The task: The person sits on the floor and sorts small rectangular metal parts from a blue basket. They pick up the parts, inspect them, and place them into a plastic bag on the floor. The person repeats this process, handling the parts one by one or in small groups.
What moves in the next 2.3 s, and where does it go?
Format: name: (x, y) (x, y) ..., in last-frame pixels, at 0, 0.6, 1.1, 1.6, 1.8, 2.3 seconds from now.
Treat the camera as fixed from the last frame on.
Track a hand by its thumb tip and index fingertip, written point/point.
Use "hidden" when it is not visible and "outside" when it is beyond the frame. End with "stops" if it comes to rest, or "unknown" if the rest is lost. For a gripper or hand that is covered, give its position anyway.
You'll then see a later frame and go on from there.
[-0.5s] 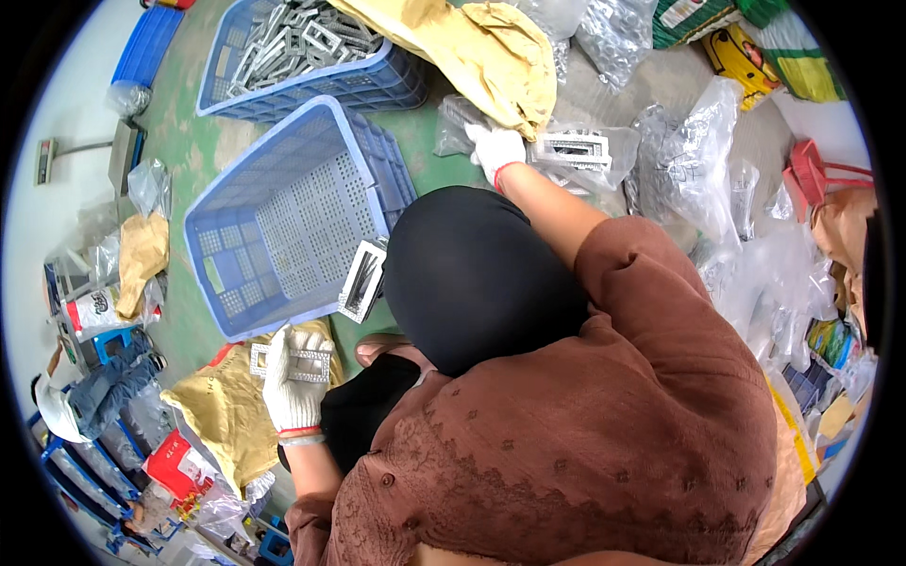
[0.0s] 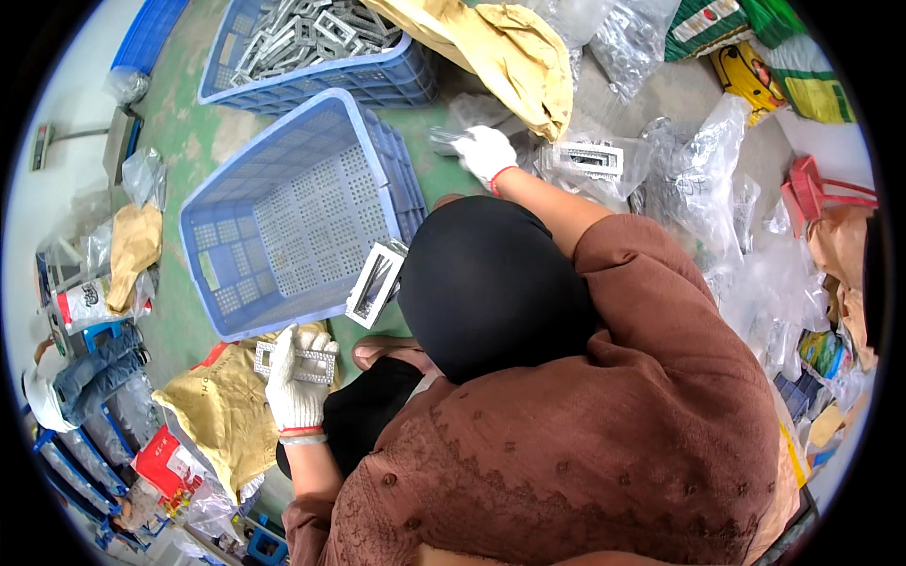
perforated rectangular metal part: (296, 364) (295, 366) (291, 369) (281, 368) (263, 374) (248, 428)
left hand: (282, 344)/(294, 328) (283, 341)/(294, 328) (277, 347)/(287, 332) (250, 348)/(274, 317) (230, 370)/(230, 319) (237, 428)/(197, 378)
right hand: (449, 142)/(456, 144) (491, 163)/(496, 156) (485, 123)/(482, 131) (478, 160)/(477, 137) (482, 135)/(482, 115) (299, 428)/(229, 371)

